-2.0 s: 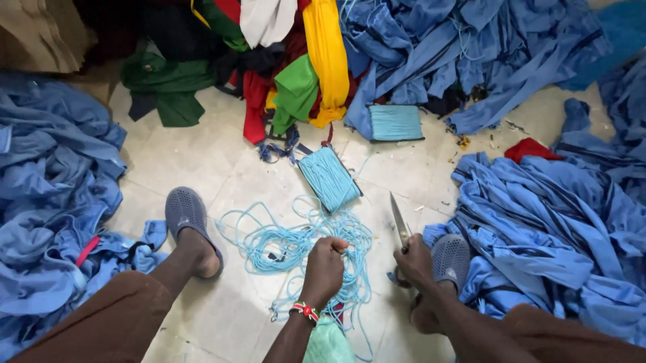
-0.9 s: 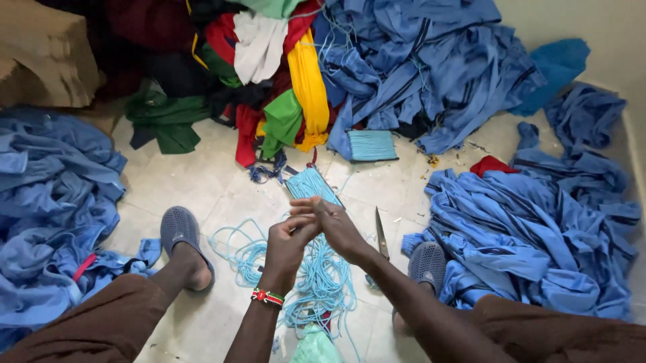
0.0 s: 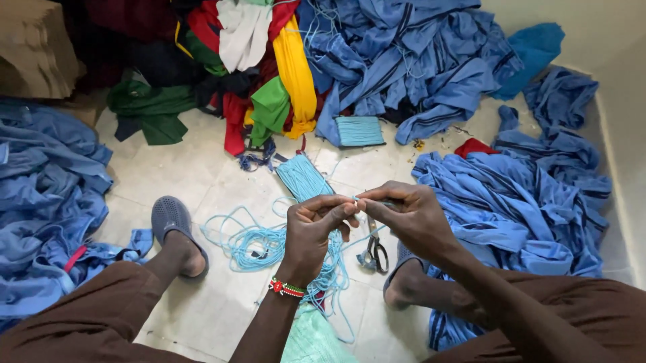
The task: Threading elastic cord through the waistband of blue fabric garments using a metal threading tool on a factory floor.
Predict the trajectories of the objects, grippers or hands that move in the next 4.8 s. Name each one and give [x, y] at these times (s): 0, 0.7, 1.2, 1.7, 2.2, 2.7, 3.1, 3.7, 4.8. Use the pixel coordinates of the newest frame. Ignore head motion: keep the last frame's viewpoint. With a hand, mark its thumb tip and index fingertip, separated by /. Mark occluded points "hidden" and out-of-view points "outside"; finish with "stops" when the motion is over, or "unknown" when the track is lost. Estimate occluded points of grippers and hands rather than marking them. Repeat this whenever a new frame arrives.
loose light blue elastic cord: [273, 247] [268, 249] [268, 247] [267, 248] [266, 247] [272, 247] [280, 245] [286, 250] [332, 233]
thin metal threading tool: [355, 205] [347, 233] [345, 236] [339, 233] [342, 215] hidden hidden hidden hidden
left hand: [354, 204]/[354, 200] [349, 202]/[353, 200] [351, 205]/[352, 196] [350, 208]/[356, 199] [349, 206]/[356, 204] [340, 200]/[351, 201] [352, 211]/[361, 208] [357, 230]/[363, 216] [319, 182]/[321, 181]
right hand: [364, 207]/[357, 202] [363, 206]/[355, 201] [360, 207]/[353, 204] [359, 210]/[355, 209] [358, 214]/[356, 210] [351, 213]/[354, 197] [386, 175]/[393, 148] [355, 219]/[338, 233] [410, 102]/[424, 102]

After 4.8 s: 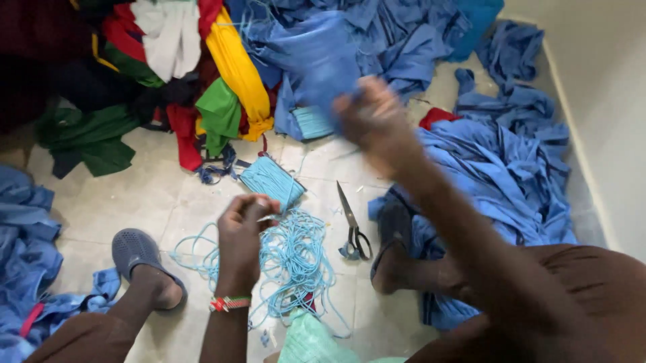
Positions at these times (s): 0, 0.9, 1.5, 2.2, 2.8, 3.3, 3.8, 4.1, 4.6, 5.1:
loose light blue elastic cord: [288, 252] [259, 288] [184, 313] [176, 301] [187, 291] [178, 299] [162, 294] [150, 303] [159, 300] [178, 305]
thin metal threading tool: hidden hidden hidden [361, 170] [361, 199] [342, 173] [345, 225] [327, 235] [329, 224] hidden
blue garment with dark stripes: [321, 71] [160, 169] [321, 224] [306, 295] [307, 259] [304, 285] [284, 300] [287, 296] [289, 289] [299, 298]
left hand: [264, 200]/[267, 198] [161, 188]/[154, 169] [335, 249]/[332, 232] [310, 278]/[325, 221] [266, 229]/[268, 226] [303, 255]/[316, 214] [287, 277]/[301, 235] [287, 272]/[301, 227] [272, 242]/[304, 217] [309, 258]/[311, 224]
right hand: [339, 101]/[355, 97] [332, 229]/[351, 223] [339, 181]/[363, 175] [335, 202]/[367, 196] [343, 223]/[349, 197] [344, 240]/[361, 210] [371, 188]/[388, 229] [346, 211]/[377, 243] [321, 227]/[331, 235] [301, 248]/[301, 235]

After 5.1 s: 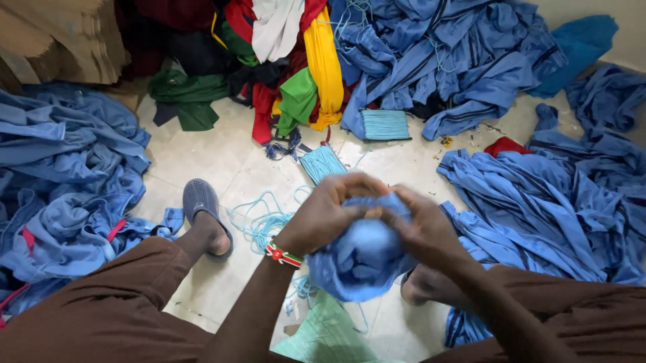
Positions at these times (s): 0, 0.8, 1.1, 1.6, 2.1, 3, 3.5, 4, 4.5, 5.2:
loose light blue elastic cord: [268, 227] [276, 234] [268, 230] [276, 232] [259, 222] [279, 230] [276, 231] [281, 234] [287, 230] [273, 227]
blue garment with dark stripes: [361, 252] [371, 258] [383, 235] [381, 242] [363, 238] [373, 252] [385, 242] [395, 242] [391, 221] [371, 251]
left hand: [381, 219]/[389, 192] [386, 213]/[385, 211] [359, 213]/[383, 194] [384, 202]/[374, 222] [358, 190]/[361, 189] [388, 209]/[392, 208] [395, 211]/[393, 213] [399, 203]/[384, 232] [405, 197]/[389, 228] [368, 202]/[369, 202]
right hand: [372, 213]/[372, 204] [363, 225]/[375, 201] [416, 191]/[423, 192] [442, 163]/[386, 213] [401, 188]/[396, 199] [370, 213]/[372, 188] [407, 188]/[412, 196] [469, 175]/[407, 207] [436, 201]/[441, 186] [377, 203]/[369, 191]

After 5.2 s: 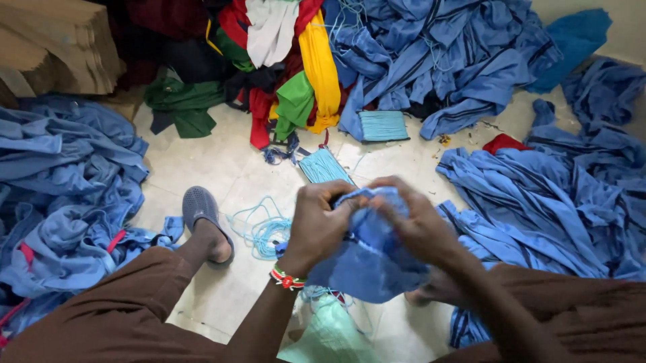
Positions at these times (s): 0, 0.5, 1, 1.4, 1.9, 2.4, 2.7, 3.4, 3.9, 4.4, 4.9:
loose light blue elastic cord: [270, 232] [267, 235] [265, 234] [272, 234] [262, 234] [281, 233] [260, 240] [264, 238] [252, 237] [255, 233] [262, 235]
blue garment with dark stripes: [368, 252] [372, 233] [376, 234] [381, 250] [377, 215] [393, 217] [372, 244] [372, 244] [356, 240] [355, 239] [364, 260]
left hand: [364, 203]/[365, 203] [360, 209]/[369, 206] [347, 213]/[372, 195] [381, 212]/[385, 222] [345, 185]/[342, 218] [379, 213]/[378, 255] [363, 214]/[361, 208] [365, 208]/[366, 206] [317, 213]/[335, 197] [331, 221]/[339, 184] [369, 199]/[373, 207]
right hand: [373, 203]/[364, 191] [394, 182]/[393, 191] [407, 183]/[416, 195] [400, 176]/[387, 214] [462, 165]/[462, 168] [429, 198]/[437, 181] [389, 201]/[396, 199] [386, 195]/[389, 198] [393, 191]/[393, 194] [366, 201]/[372, 191] [376, 202]/[380, 207]

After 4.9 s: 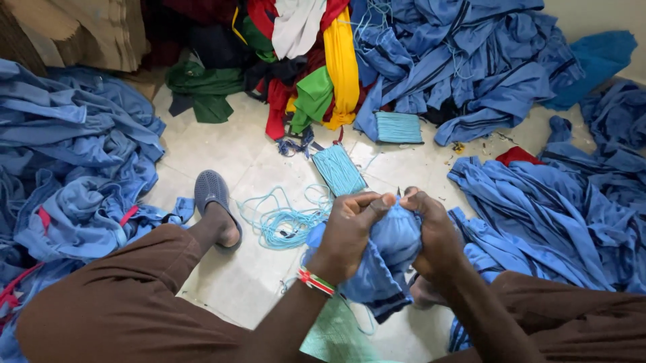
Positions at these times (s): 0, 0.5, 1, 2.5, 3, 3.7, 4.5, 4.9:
loose light blue elastic cord: [285, 224] [294, 224] [289, 225] [403, 199] [282, 228] [277, 231] [289, 225] [297, 225]
thin metal threading tool: hidden hidden [411, 195] [497, 193] hidden hidden hidden hidden
blue garment with dark stripes: [384, 257] [325, 254] [361, 233] [348, 238] [332, 224] [373, 240] [342, 233] [346, 234]
left hand: [394, 198]/[397, 206] [373, 204]/[387, 195] [402, 210]/[378, 189] [352, 210]/[329, 224] [365, 211]/[368, 195] [359, 190]/[361, 191] [275, 168]/[276, 173] [326, 182]/[330, 196]
right hand: [399, 202]/[403, 207] [371, 204]/[369, 204] [413, 194]/[396, 204] [536, 175]/[515, 181] [447, 177]/[438, 186] [422, 200]/[437, 197] [385, 269]/[390, 271] [384, 205]/[389, 213]

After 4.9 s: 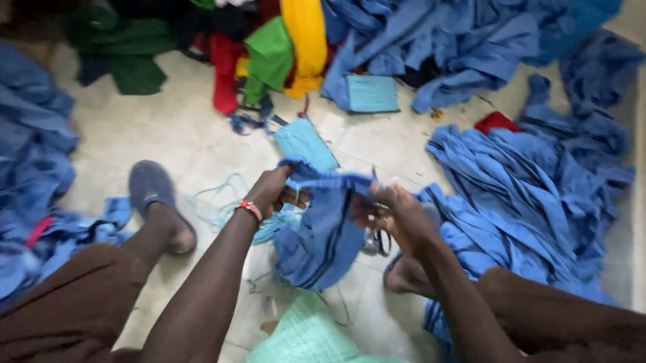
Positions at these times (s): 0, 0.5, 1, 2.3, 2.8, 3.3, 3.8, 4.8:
metal scissors with black handles: [376, 237] [386, 212] [390, 190] [276, 217] [291, 226] [326, 153] [369, 134] [388, 186]
loose light blue elastic cord: [264, 224] [261, 213] [269, 217] [261, 202] [268, 217] [273, 210] [282, 197] [269, 239]
blue garment with dark stripes: [323, 230] [331, 217] [331, 217] [343, 204] hidden hidden hidden hidden
left hand: [295, 169]/[300, 185] [293, 202]/[296, 212] [258, 213]/[256, 218] [276, 207]/[283, 219] [293, 207]/[299, 219] [305, 187]/[313, 188] [317, 198]/[327, 197] [341, 235]/[349, 232]
right hand: [365, 197]/[372, 205] [378, 242]/[393, 232] [380, 217]/[402, 208] [345, 122]/[348, 121] [338, 186]/[335, 165] [330, 179]/[341, 165] [363, 151]/[375, 148] [359, 220]/[334, 206]

